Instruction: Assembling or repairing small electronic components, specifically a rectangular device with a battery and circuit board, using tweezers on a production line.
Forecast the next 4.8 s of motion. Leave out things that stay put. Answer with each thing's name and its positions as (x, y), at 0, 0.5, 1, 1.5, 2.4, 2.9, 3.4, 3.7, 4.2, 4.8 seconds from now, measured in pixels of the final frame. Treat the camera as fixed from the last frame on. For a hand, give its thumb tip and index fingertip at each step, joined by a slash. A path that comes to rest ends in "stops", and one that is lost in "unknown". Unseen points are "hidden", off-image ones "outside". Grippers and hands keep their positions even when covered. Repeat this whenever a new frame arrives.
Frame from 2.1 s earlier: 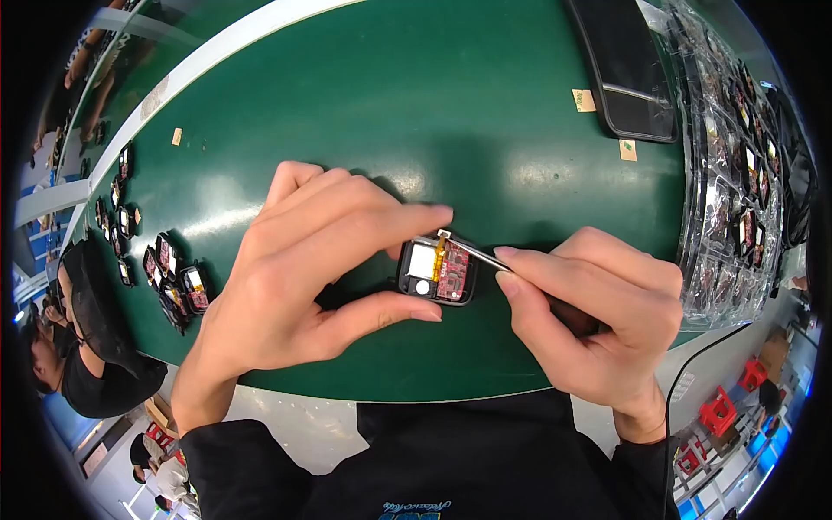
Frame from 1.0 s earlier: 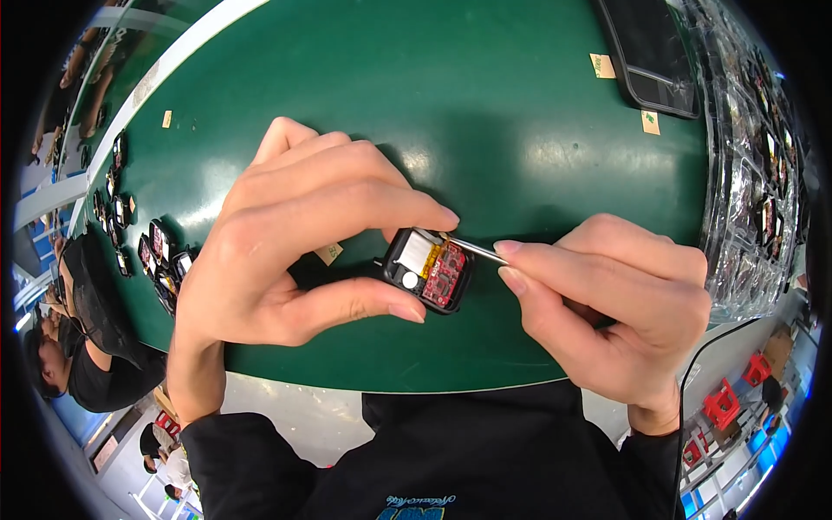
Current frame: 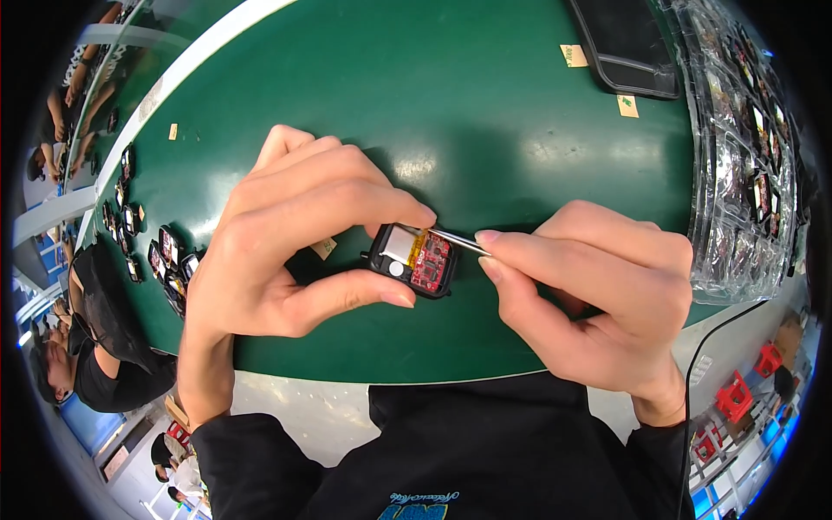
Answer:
metal tweezers: (481, 250) (515, 288) (505, 306) (532, 307) (569, 284) (580, 289) (566, 277) (552, 257) (540, 255) (521, 246)
open smartwatch case with red board: (412, 260) (400, 239) (641, 45) (731, 74) (765, 150) stops
open smartwatch case with red board: hidden hidden hidden hidden (397, 180) (428, 192) (437, 186) (453, 246) (448, 245) (436, 247)
left hand: (405, 322)/(398, 217) (396, 275)/(414, 200) (660, 99)/(676, 12) (762, 103)/(773, 92) (405, 225)/(455, 114) (393, 226)/(465, 132) (413, 246)/(411, 147) (425, 290)/(446, 198) (431, 309)/(442, 193) (415, 304)/(426, 200)
right hand: (512, 256)/(491, 236) (530, 306)/(533, 276) (512, 325)/(514, 316) (515, 317)/(512, 290) (547, 279)/(552, 245) (552, 290)/(558, 255) (539, 277)/(545, 237) (539, 255)/(535, 234) (536, 255)/(525, 230) (539, 255)/(522, 224)

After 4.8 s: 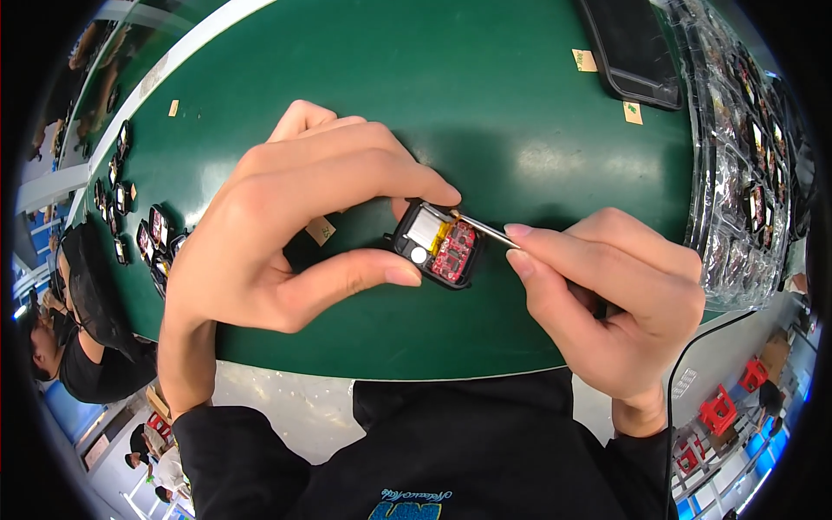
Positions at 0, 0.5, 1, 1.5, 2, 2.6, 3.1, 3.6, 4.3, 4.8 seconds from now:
metal tweezers: (520, 247) (515, 247) (508, 248) (515, 259) (542, 270) (508, 312) (519, 309) (534, 312) (576, 299) (559, 263)
open smartwatch case with red board: (437, 243) (437, 249) (433, 250) (432, 255) (430, 244) (763, 146) hidden hidden hidden hidden
open smartwatch case with red board: hidden hidden hidden hidden hidden hidden hidden (156, 59) (466, 195) (460, 241)
left hand: (411, 300)/(428, 195) (411, 303)/(429, 203) (402, 307)/(426, 204) (404, 302)/(425, 206) (392, 294)/(426, 209) (679, 168)/(712, 77) unknown
right hand: (537, 257)/(523, 225) (530, 257)/(518, 231) (528, 260)/(513, 233) (526, 263)/(514, 238) (546, 267)/(543, 239) (502, 331)/(499, 308) (506, 316)/(502, 293) (514, 312)/(516, 290) (554, 298)/(565, 262) (550, 263)/(554, 234)

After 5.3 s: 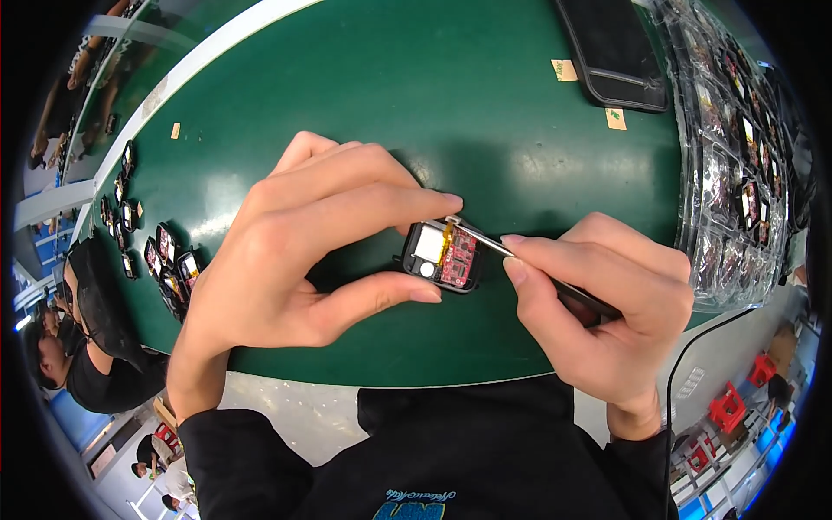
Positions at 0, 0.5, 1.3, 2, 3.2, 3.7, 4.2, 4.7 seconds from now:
metal tweezers: (523, 260) (503, 254) (500, 271) (469, 347) (509, 309) (552, 287) (552, 291) (513, 262)
open smartwatch case with red board: (441, 255) (436, 253) (425, 273) (406, 162) (751, 73) stops
open smartwatch case with red board: hidden hidden hidden hidden hidden (383, 187) (426, 225) (431, 259)
left hand: (422, 309)/(440, 203) (418, 310)/(427, 205) (405, 329)/(417, 233) (395, 216)/(413, 119) (157, 79)/(152, 74) (372, 229)/(423, 126) (406, 274)/(419, 182) (414, 317)/(428, 213)
right hand: (527, 267)/(518, 240) (524, 264)/(512, 234) (516, 280)/(501, 253) (470, 356)/(463, 341) (491, 313)/(487, 292) (532, 281)/(535, 253) (531, 289)/(535, 260) (515, 270)/(502, 246)

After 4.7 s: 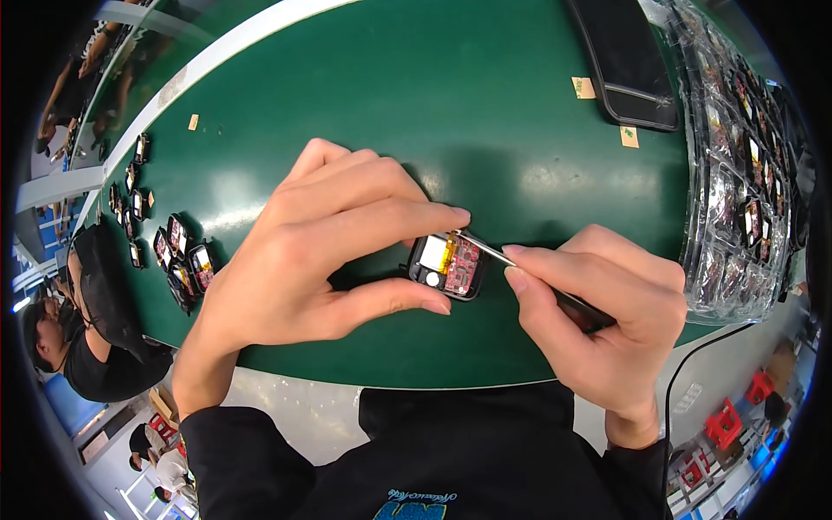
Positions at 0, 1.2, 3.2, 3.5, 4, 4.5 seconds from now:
metal tweezers: (526, 270) (504, 276) (502, 284) (501, 281) (495, 340) (523, 324)
open smartwatch case with red board: (447, 264) (433, 276) (424, 281) (427, 275) (420, 249) (719, 40)
left hand: (428, 320)/(447, 219) (413, 338)/(428, 235) (413, 343)/(421, 239) (411, 336)/(423, 232) (406, 278)/(425, 210) (710, 52)/(719, 27)
right hand: (528, 278)/(517, 255) (519, 284)/(507, 261) (515, 288)/(504, 271) (515, 286)/(504, 269) (504, 357)/(504, 342) (508, 340)/(499, 318)

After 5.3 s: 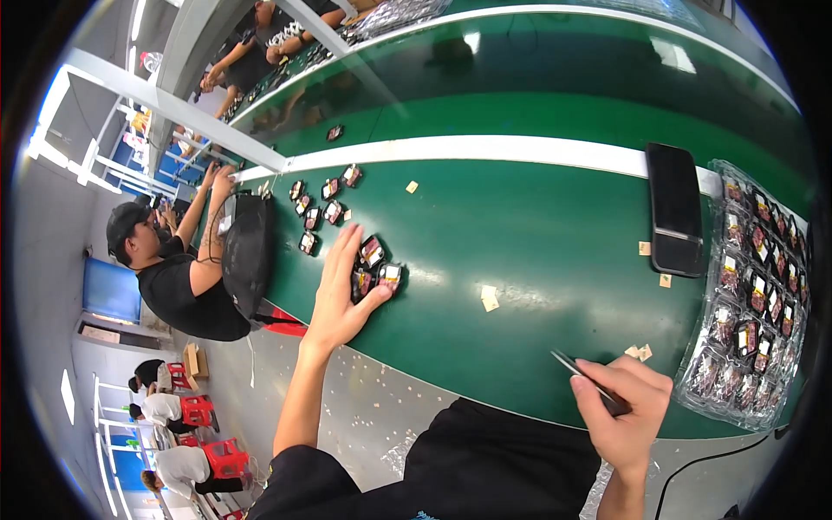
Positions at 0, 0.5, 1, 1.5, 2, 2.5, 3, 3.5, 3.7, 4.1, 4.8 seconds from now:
metal tweezers: (589, 381) (600, 375) (599, 372) (602, 372) (607, 370) (602, 369) (588, 359) (581, 351) stops
open smartwatch case with red board: hidden hidden (379, 212) (551, 322) (563, 327) (564, 323) (547, 340) (546, 336) stops
open smartwatch case with red board: (389, 278) (450, 218) stops
open smartwatch case with red board: (372, 252) (437, 186) stops
open smartwatch case with red board: (363, 283) (419, 218) stops
left hand: (394, 288)/(365, 226) (431, 242)/(420, 194) (372, 216)/(375, 197) (548, 310)/(575, 293) (531, 358)/(569, 297) (534, 347)/(569, 299) (522, 367)/(554, 314) (523, 369)/(552, 310) (520, 368)/(551, 309) (514, 371)/(548, 315) (516, 367)/(545, 317)
right hand: (578, 381)/(583, 364) (590, 372)/(596, 355) (589, 371)/(595, 354) (594, 374)/(602, 355) (597, 372)/(608, 351) (594, 372)/(604, 351) (587, 365)/(588, 347) (590, 365)/(591, 339) (588, 360)/(588, 336) (585, 362)/(584, 342) (583, 359)/(581, 343)

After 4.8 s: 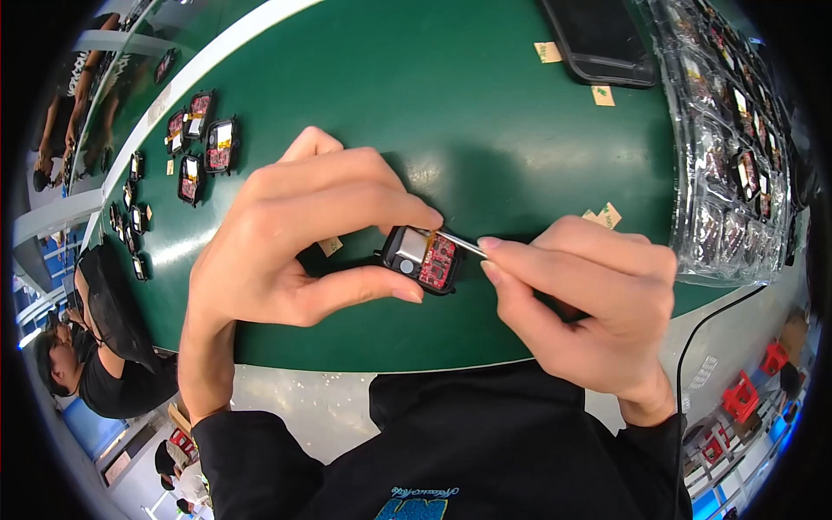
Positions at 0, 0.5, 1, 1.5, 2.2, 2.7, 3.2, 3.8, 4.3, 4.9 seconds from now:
metal tweezers: (491, 256) (486, 347) (515, 321) (509, 323) (550, 307) (524, 265) (509, 253) (503, 260) (498, 263) (492, 298)
open smartwatch case with red board: (422, 257) (409, 183) outside outside outside hidden hidden hidden hidden hidden
open smartwatch case with red board: hidden (158, 49) (158, 49) (159, 46) (394, 158) (436, 252) (434, 252) (428, 261) (430, 265) (424, 259)
left hand: (406, 316)/(414, 221) (405, 224)/(420, 137) outside (198, 54)/(200, 36) (407, 210)/(412, 117) (416, 307)/(438, 210) (420, 310)/(430, 208) (401, 323)/(415, 219) (404, 328)/(420, 230) (411, 306)/(428, 219)
right hand: (508, 261)/(492, 242) (485, 355)/(471, 336) (489, 333)/(481, 314) (494, 326)/(487, 303) (526, 307)/(523, 277) (525, 266)/(516, 243) (523, 270)/(510, 236) (520, 271)/(506, 242) (518, 273)/(501, 248) (516, 310)/(511, 293)

